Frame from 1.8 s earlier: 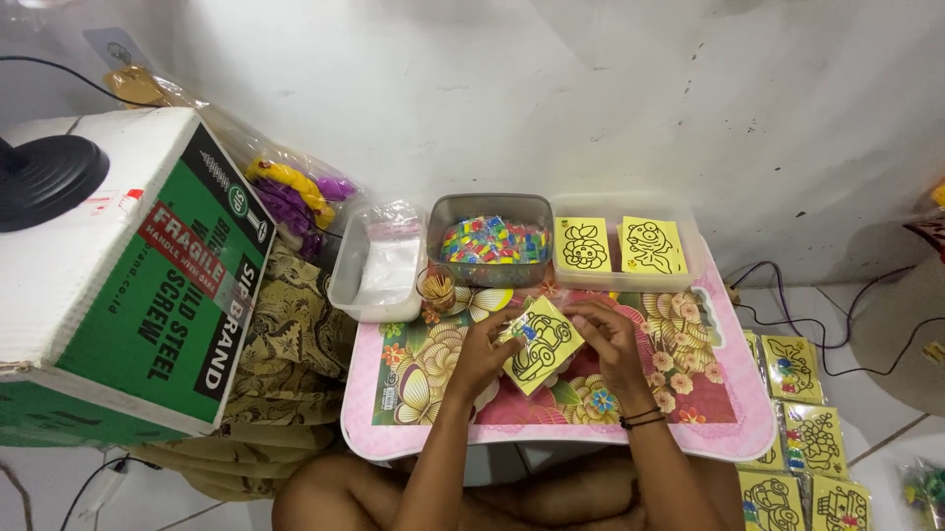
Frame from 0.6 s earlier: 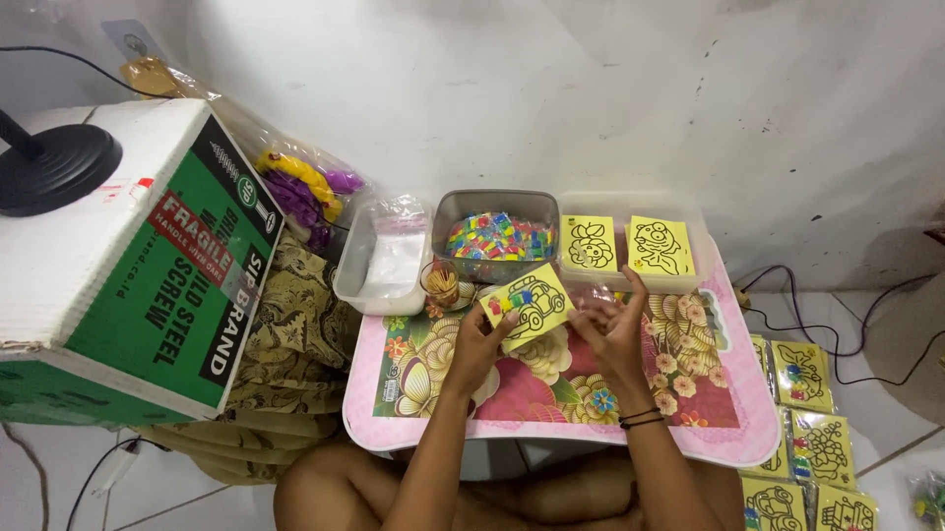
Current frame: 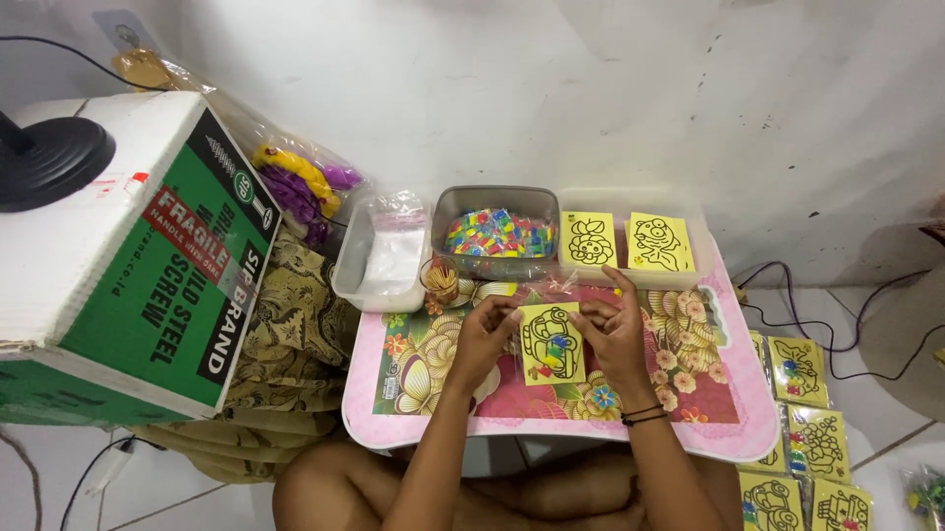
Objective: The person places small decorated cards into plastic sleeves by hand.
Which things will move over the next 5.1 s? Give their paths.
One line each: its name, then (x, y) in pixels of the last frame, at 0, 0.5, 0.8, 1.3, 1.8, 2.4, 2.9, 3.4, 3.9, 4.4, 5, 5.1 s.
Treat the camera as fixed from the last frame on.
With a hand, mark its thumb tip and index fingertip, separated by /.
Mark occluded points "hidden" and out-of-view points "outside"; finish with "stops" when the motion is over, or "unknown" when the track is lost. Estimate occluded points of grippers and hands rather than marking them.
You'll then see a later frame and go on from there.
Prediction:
yellow car card in clear sleeve: (552, 344) (550, 346) (547, 350) (554, 350) (550, 352) (546, 346) (557, 335) (606, 369) (695, 424) (919, 473) (845, 441) (834, 441)
right hand: (572, 315)/(610, 265) (570, 318)/(574, 292) (574, 313)/(570, 313) (574, 310)/(571, 320) (585, 307)/(582, 320) (576, 311)/(580, 298) (581, 315)/(577, 308) (634, 368)/(635, 355) (730, 435)/(734, 406) outside (877, 439)/(883, 430) (864, 441)/(869, 428)

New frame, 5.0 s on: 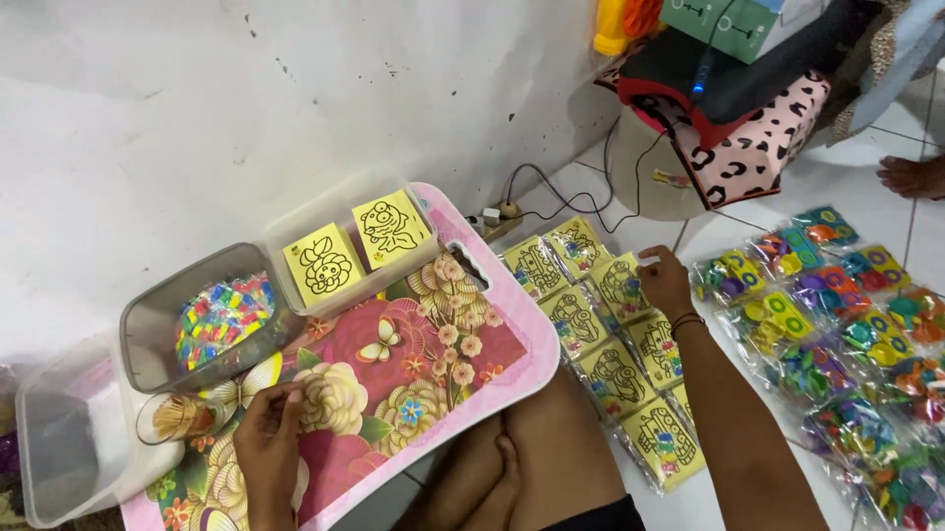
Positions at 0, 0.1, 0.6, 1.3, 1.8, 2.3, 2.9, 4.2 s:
yellow car card in clear sleeve: (623, 288) (619, 291) (604, 291) (602, 297) (621, 298) stops
left hand: (298, 398)/(302, 388) (296, 398)/(300, 388) (290, 396)/(291, 385) (293, 397)/(297, 387) (299, 395)/(304, 385) (305, 398)/(306, 389) (35, 427)/(51, 422) (89, 418)/(74, 400)
right hand: (641, 270)/(641, 260) (637, 275)/(635, 263) (604, 304)/(588, 274) (607, 297)/(592, 272) (480, 296)/(478, 274) (331, 411)/(320, 362) (325, 408)/(319, 358) (329, 410)/(321, 365)

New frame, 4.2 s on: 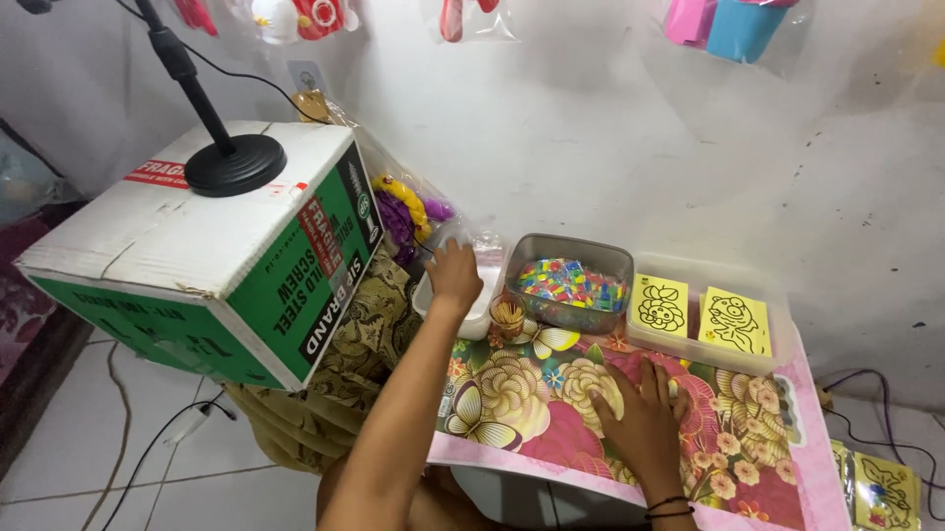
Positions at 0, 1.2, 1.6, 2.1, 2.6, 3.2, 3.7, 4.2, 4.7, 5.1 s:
left hand: (463, 274)/(464, 259) (604, 412)/(614, 388) (608, 385)/(614, 379) (611, 407)/(605, 402) (607, 401)/(607, 403) (603, 403)/(604, 400) (601, 401)/(600, 401) (596, 390)/(600, 399) (598, 401)/(608, 392) (596, 393)/(603, 403)
right hand: (592, 398)/(610, 366) (644, 392)/(640, 388) (641, 392)/(633, 391) (638, 398)/(635, 399) (645, 389)/(658, 388) (654, 395)/(640, 405) (676, 384)/(653, 387) (659, 394)/(643, 401) (691, 390)/(665, 382) (702, 386)/(655, 378)

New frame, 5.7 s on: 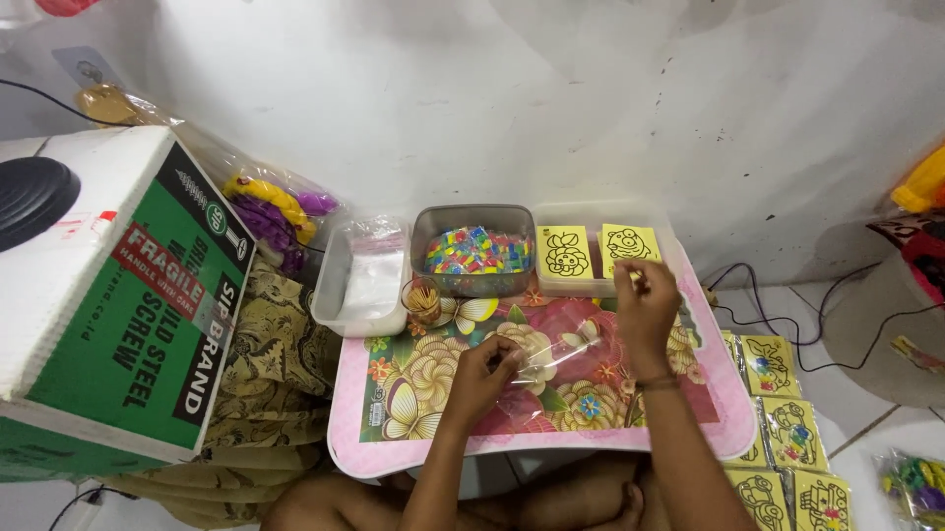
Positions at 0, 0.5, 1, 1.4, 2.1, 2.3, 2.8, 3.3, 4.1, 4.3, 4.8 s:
yellow flower card: (564, 252) (561, 249) (562, 249) (571, 237) (631, 276) (623, 316) (616, 323) (605, 337) (570, 361) stops
clear plastic sleeve: (558, 351) (555, 352) (557, 354) (556, 350) (554, 349) (552, 350) (557, 347) (556, 351) (541, 377) stops
right hand: (617, 268)/(615, 264) (571, 270)/(586, 263) (579, 264)/(590, 249) (575, 259)/(591, 241) (645, 281)/(655, 271) (641, 321)/(650, 298) (640, 323)/(667, 300) (629, 330)/(649, 302) (585, 358)/(598, 325) (592, 352)/(603, 323) (600, 350)/(610, 323)

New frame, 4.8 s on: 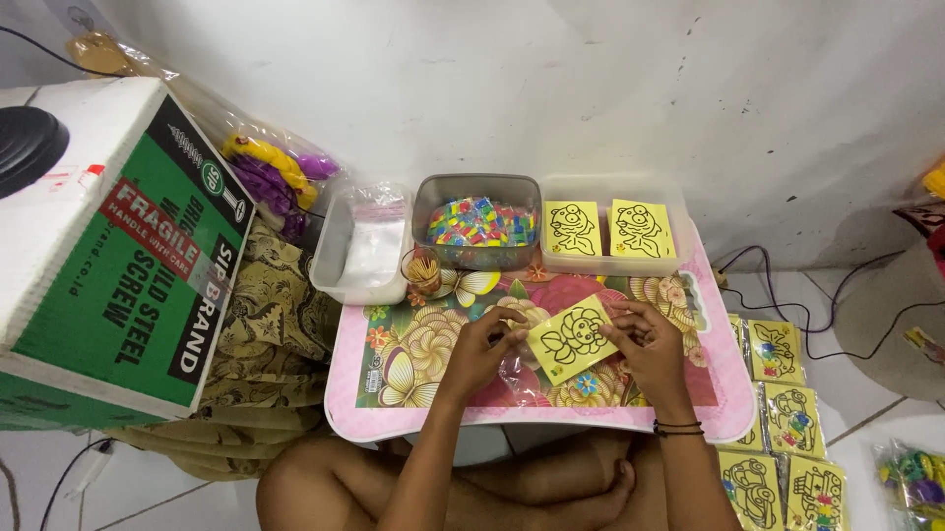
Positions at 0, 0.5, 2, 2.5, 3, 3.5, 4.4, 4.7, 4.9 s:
yellow flower card: (573, 339) (593, 311) (583, 326) (651, 302) (629, 309) (609, 321) (578, 328) (574, 327) (571, 332)
clear plastic sleeve: (542, 353) (554, 318) (548, 330) (556, 316) (555, 321) (556, 327) stops
right hand: (603, 330)/(615, 303) (626, 315)/(645, 292) (604, 329)/(621, 302) (681, 305)/(681, 307) (653, 309)/(681, 293) (633, 317)/(657, 296) (620, 327)/(628, 298) (620, 326)/(633, 293) (596, 334)/(622, 294)

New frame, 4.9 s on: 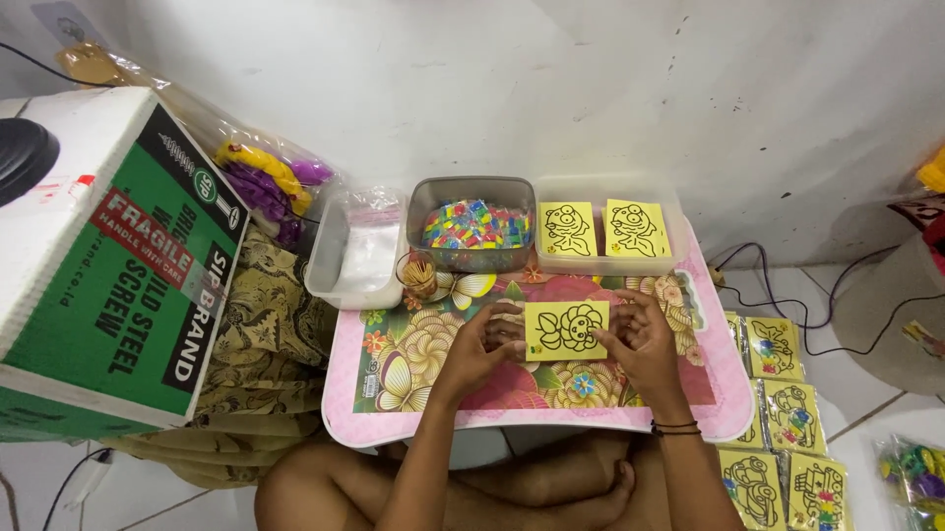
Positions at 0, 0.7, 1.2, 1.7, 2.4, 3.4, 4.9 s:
yellow flower card: (567, 330) (534, 329) (540, 332) (537, 325) (532, 325) (511, 329) (513, 313)
clear plastic sleeve: (551, 330) (547, 329) (551, 331) (550, 320) (535, 314) (512, 325) (516, 301)
thin wooden stick: hidden hidden hidden hidden hidden (404, 263) (579, 191)
left hand: (524, 347)/(519, 310) (522, 347)/(513, 304) (512, 330)/(515, 313) (514, 335)/(508, 313) (511, 331)/(502, 326) (497, 320)/(492, 307) (504, 323)/(489, 316)
right hand: (592, 332)/(617, 291) (597, 338)/(605, 298) (605, 333)/(606, 299) (627, 312)/(645, 283) (561, 253)/(559, 219) (434, 270)/(428, 273) (573, 193)/(570, 186)

